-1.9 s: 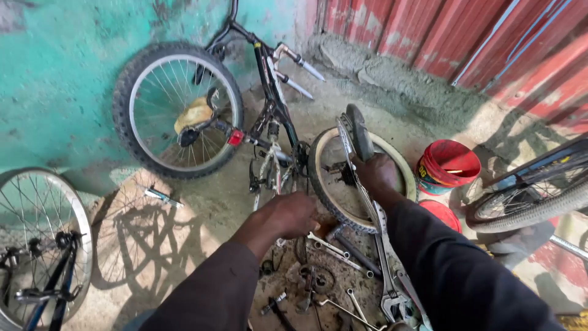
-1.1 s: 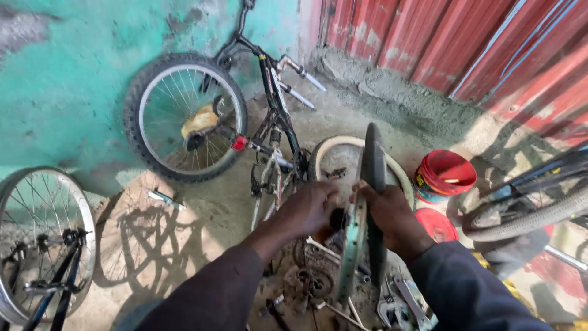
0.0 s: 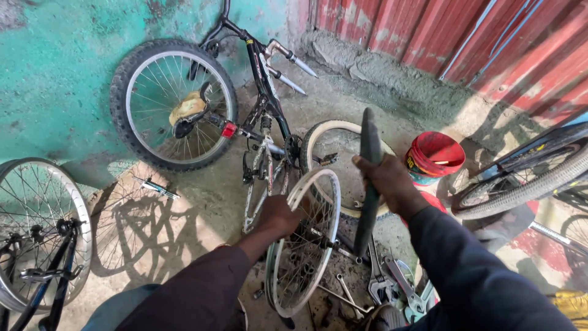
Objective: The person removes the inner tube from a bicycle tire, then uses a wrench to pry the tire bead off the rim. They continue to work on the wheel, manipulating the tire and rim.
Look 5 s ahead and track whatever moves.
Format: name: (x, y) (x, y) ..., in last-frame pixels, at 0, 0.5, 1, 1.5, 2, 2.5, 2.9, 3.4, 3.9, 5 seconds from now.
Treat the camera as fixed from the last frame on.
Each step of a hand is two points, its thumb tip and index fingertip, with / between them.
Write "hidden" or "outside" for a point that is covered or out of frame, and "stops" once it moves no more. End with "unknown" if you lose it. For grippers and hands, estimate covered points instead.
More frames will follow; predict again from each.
silver spoked wheel rim with sprockets: (304, 243) (297, 215) (291, 207) (297, 207) (301, 206) (300, 206) (288, 207) (304, 203) (304, 199) (296, 218)
black rubber inner tube: (369, 182) (365, 176) (340, 199) (342, 191) (331, 199) (328, 204) (316, 221) (329, 217) (329, 212) (331, 174)
left hand: (303, 211)/(292, 209) (305, 181)/(285, 184) (281, 179)/(286, 179) (294, 182)/(290, 177) (295, 183)/(299, 189) (297, 184)/(294, 183) (290, 187)/(276, 187) (309, 186)/(294, 174) (307, 180)/(305, 177) (299, 192)/(289, 191)
right hand: (355, 160)/(363, 174) (359, 149)/(356, 163) (329, 175)/(338, 175) (336, 163)/(340, 161) (324, 178)/(326, 175) (318, 184)/(325, 186) (325, 210)/(336, 198) (331, 190)/(342, 197) (352, 165)/(352, 175) (332, 176)/(331, 184)

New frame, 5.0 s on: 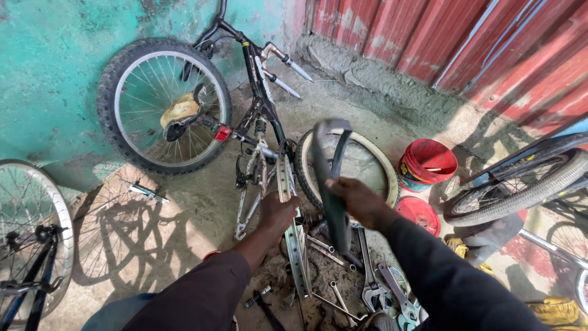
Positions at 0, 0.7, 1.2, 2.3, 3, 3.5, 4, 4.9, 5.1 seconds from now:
silver spoked wheel rim with sprockets: (292, 225) (292, 231) (292, 228) (290, 217) (268, 174) (263, 165) (295, 193) (301, 213) (303, 214)
black rubber inner tube: (332, 184) (314, 243) (336, 250) (326, 240) (312, 284) stops
knobby tire with tan sidewalls: (347, 177) (347, 177) (347, 177) (347, 177) (347, 177) (349, 167) (356, 152) (318, 183) (320, 183)
left hand: (295, 199)/(285, 197) (286, 186)/(282, 193) (278, 184)/(289, 197) (284, 163)/(297, 181) (255, 125)/(272, 150) (252, 125)/(268, 152) (287, 150)/(303, 172) (292, 182)/(301, 196) (297, 181)/(311, 192)
right hand: (331, 184)/(330, 192) (348, 157)/(304, 192) (328, 223)/(344, 238) (319, 196)/(326, 192) (319, 208)/(325, 204) (327, 182)/(340, 172) (366, 124)/(374, 136) (305, 190)/(316, 188) (305, 189)/(319, 185)

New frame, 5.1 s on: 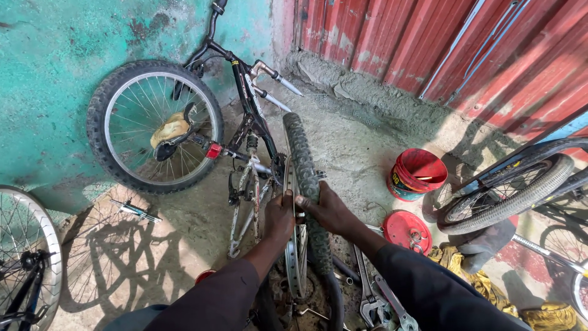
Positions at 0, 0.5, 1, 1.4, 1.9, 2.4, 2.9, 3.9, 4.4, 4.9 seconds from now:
silver spoked wheel rim with sprockets: (294, 225) (292, 220) (310, 210) (329, 227) (313, 222) (305, 221) (298, 218) (298, 215) (298, 218) (291, 204)
knobby tire with tan sidewalls: (308, 195) (331, 189) (342, 186) (366, 212) (335, 199) (321, 202) (317, 203) (310, 209) (318, 205) (318, 208)
left hand: (287, 193)/(301, 203) (285, 179)/(277, 187) (308, 196)/(304, 192) (332, 183)/(341, 187) (306, 178)/(320, 175) (300, 198)/(311, 186) (303, 192)/(287, 182) (299, 182)/(301, 186) (296, 179)/(309, 189) (280, 173)/(295, 180)
right hand: (293, 200)/(308, 196) (343, 188)/(365, 172) (354, 173)/(368, 163) (363, 173)/(371, 159) (342, 177)/(355, 170) (315, 187)/(334, 179) (307, 189)/(327, 180) (323, 190)/(322, 185) (338, 181)/(334, 182) (340, 181)/(331, 210)

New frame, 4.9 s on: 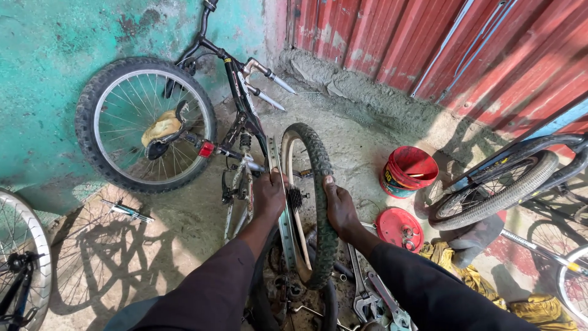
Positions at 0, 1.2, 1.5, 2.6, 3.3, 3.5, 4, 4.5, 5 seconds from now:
silver spoked wheel rim with sprockets: (283, 202) (298, 207) (302, 209) (315, 220) (295, 213) (296, 210) (295, 211) (294, 203) (295, 205)
knobby tire with tan sidewalls: (309, 206) (312, 212) (315, 213) (327, 223) (311, 216) (310, 215) (309, 213) (309, 206) (308, 206)
left hand: (271, 172)/(286, 179) (307, 178)/(312, 183) (321, 187)/(327, 195) (350, 227)/(347, 237) (323, 205)/(324, 219) (312, 201)/(322, 204) (312, 186)/(324, 201) (304, 177)/(310, 194) (304, 180)/(311, 190)
right hand: (331, 178)/(322, 207) (315, 163)/(317, 177) (315, 169)/(325, 178) (331, 170)/(348, 171) (315, 196)/(325, 197) (309, 198)/(317, 200) (300, 199)/(323, 199) (312, 241)/(327, 232) (308, 243)/(322, 229)

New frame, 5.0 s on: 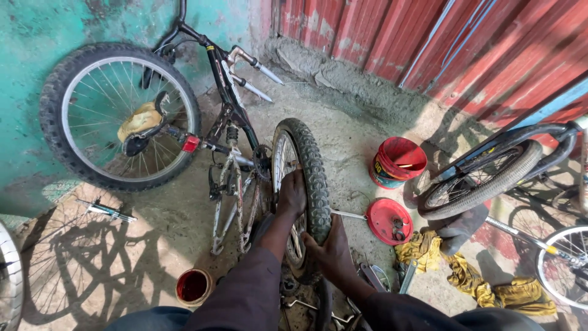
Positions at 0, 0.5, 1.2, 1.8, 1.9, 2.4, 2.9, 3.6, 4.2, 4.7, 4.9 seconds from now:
silver spoked wheel rim with sprockets: (290, 198) (287, 197) (287, 162) (272, 156) (275, 150) (289, 189) (286, 192) (287, 189) (318, 159) (288, 209) (294, 199)
black rubber inner tube: (324, 302) (324, 302) (286, 286) (338, 200) (333, 206) (375, 174) (358, 195) (337, 181) (353, 182) (340, 215) (335, 214)
knobby tire with tan sidewalls: (304, 199) (302, 195) (286, 164) (266, 166) (267, 156) (282, 192) (278, 198) (279, 190) (307, 158) (298, 209) (287, 198)
left hand: (299, 172)/(305, 182) (303, 166)/(305, 179) (280, 113)/(290, 129) (219, 95)/(231, 96) (219, 88)/(236, 91) (276, 153)/(281, 164) (268, 156)/(278, 169) (288, 152)/(263, 156) (308, 94)/(300, 112) (285, 125)/(296, 136) (294, 131)/(276, 134)
right hand: (305, 236)/(318, 221) (297, 232)/(315, 204) (311, 284)/(323, 290) (333, 156)/(331, 169) (332, 169)/(331, 178) (374, 118)/(378, 138) (347, 179)/(346, 173) (329, 161)/(330, 163) (352, 150)/(355, 157) (328, 162)/(315, 185) (300, 187)/(295, 191)

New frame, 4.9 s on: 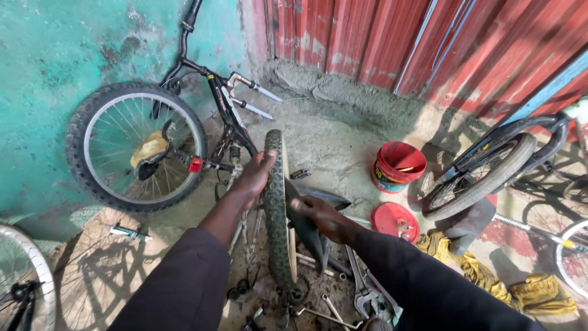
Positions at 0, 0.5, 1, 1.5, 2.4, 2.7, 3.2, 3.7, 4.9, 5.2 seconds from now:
silver spoked wheel rim with sprockets: (286, 210) (289, 207) (286, 216) (276, 210) (281, 214) (275, 215) (285, 214) (283, 215) (292, 218) (292, 218)
black rubber inner tube: (312, 221) (316, 215) (322, 199) (321, 206) (313, 183) (302, 211) (309, 209) (298, 223) (308, 227) (309, 224)
knobby tire with tan sidewalls: (279, 210) (281, 211) (279, 221) (269, 214) (273, 219) (268, 221) (278, 219) (277, 219) (288, 218) (289, 218)
left hand: (278, 147)/(267, 150) (288, 255)/(270, 236) (291, 188)/(259, 169) (265, 185)/(250, 194) (268, 199)/(257, 202) (270, 199)/(251, 204) (274, 199)/(264, 209) (278, 198)/(263, 193) (283, 191)/(284, 191) (287, 198)/(291, 195)
right hand: (284, 197)/(286, 202) (297, 203)/(313, 193) (317, 171)/(323, 173) (315, 178)/(321, 182) (334, 139)/(343, 126) (307, 185)/(308, 194) (303, 175)/(300, 175) (292, 199)/(297, 203) (300, 200)/(305, 204) (298, 193)/(310, 190)

